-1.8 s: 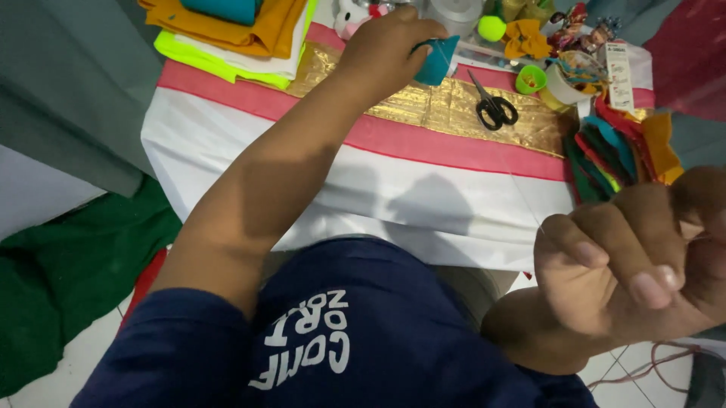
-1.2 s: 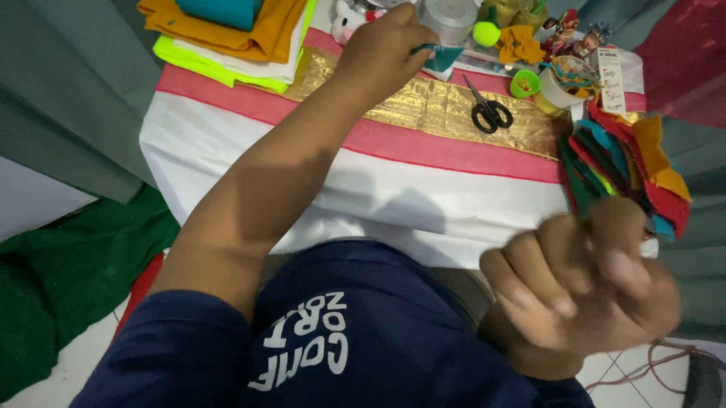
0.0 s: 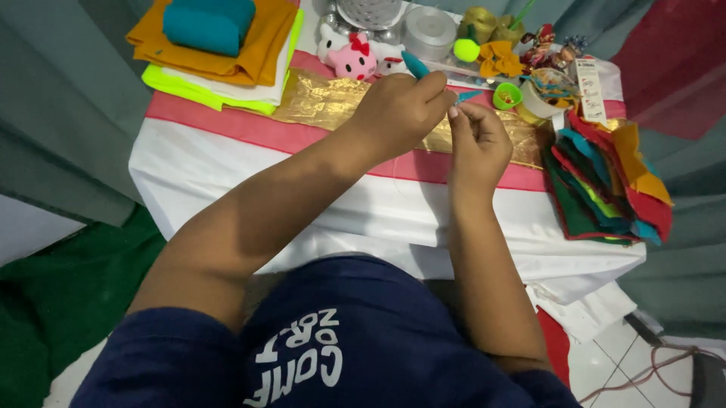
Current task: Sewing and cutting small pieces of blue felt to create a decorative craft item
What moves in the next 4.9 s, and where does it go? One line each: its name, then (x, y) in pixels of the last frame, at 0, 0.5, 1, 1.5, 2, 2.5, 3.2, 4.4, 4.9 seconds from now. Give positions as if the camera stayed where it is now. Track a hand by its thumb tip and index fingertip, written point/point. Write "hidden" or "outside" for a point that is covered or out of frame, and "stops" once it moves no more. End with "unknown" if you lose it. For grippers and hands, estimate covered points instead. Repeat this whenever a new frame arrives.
small folded teal felt piece: (445, 86) (437, 83) (442, 86) (414, 63) (412, 61) (406, 70) (411, 79) (419, 55) (421, 84)
sewing needle with white thread: (454, 105) (443, 111) (424, 130) (435, 177) (519, 40) (425, 70) hidden hidden hidden
left hand: (440, 91)/(433, 109) (436, 89)/(430, 101) (431, 90)/(434, 96) (404, 62)/(406, 51) (390, 62)/(401, 52) (393, 73)/(403, 60) (394, 80)/(408, 70) (399, 58)/(407, 46) (403, 77)/(417, 70)
right hand: (455, 111)/(457, 107) (447, 122)/(442, 121) (429, 143)/(423, 142) (441, 183)/(435, 185) (538, 46)/(526, 41) (435, 75)/(424, 70) (430, 78)/(433, 55) (421, 77)/(430, 67) (423, 83)/(434, 54)

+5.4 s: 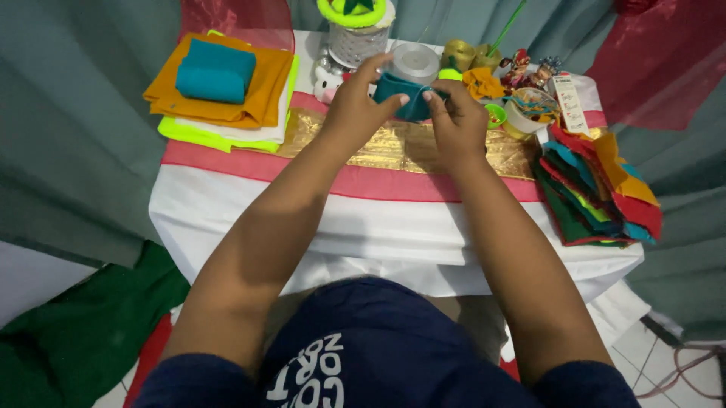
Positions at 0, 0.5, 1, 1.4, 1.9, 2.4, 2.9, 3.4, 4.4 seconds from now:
sewing needle with white thread: (427, 92) (422, 93) (411, 102) (408, 101) (423, 94) (410, 100) (405, 104) stops
left hand: (403, 98)/(396, 64) (407, 97)/(410, 77) (403, 95)/(401, 92) (406, 96)/(401, 96) (397, 96)/(400, 87) (398, 90)/(399, 83) (401, 93)/(403, 88) stops
right hand: (428, 95)/(430, 89) (428, 95)/(425, 90) (413, 104)/(415, 100) (413, 104)/(411, 105) (426, 99)/(431, 93) (418, 101)/(410, 102) (412, 109)/(402, 110) stops

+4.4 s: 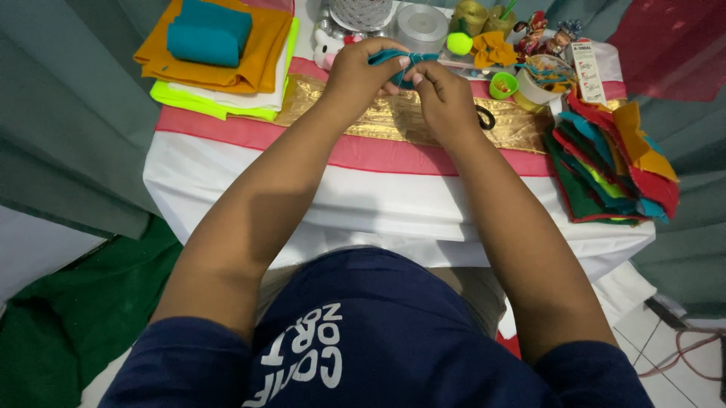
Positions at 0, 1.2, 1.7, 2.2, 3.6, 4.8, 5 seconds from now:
small folded teal felt piece: (404, 62) (404, 68) (400, 55) (396, 61) (397, 67) (418, 89) (414, 96)
sewing needle with white thread: (412, 73) (411, 72) (400, 73) (408, 75) (410, 74) (425, 70) (453, 37)
left hand: (407, 60)/(410, 54) (396, 77)/(409, 67) (398, 59)/(405, 52) (401, 68)/(407, 55) (397, 74)/(409, 63) (414, 85)/(426, 73) (407, 91)/(419, 83)
right hand: (418, 76)/(406, 80) (414, 77)/(408, 87) (405, 81)/(403, 74) (408, 76)/(409, 86) (408, 79)/(412, 86) (429, 60)/(424, 64) (472, 35)/(469, 39)

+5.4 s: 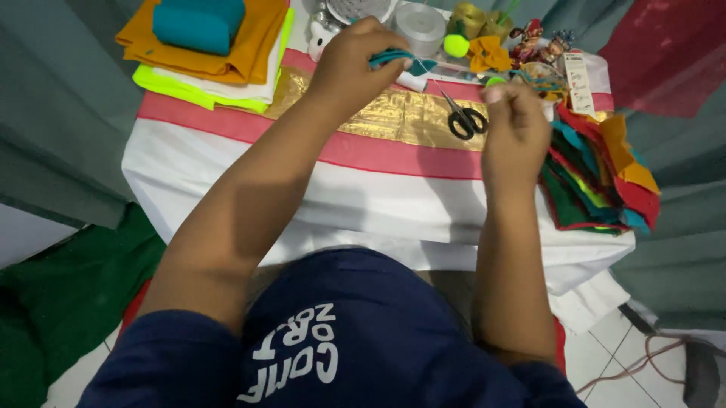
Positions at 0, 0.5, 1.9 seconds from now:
small folded teal felt piece: (405, 61) (405, 65) (407, 89)
sewing needle with white thread: (485, 88) (490, 101) (583, 81)
left hand: (405, 62)/(408, 51) (403, 69)/(416, 57) (399, 94)/(419, 87)
right hand: (496, 98)/(490, 101) (494, 106)/(488, 106) (604, 90)/(589, 91)

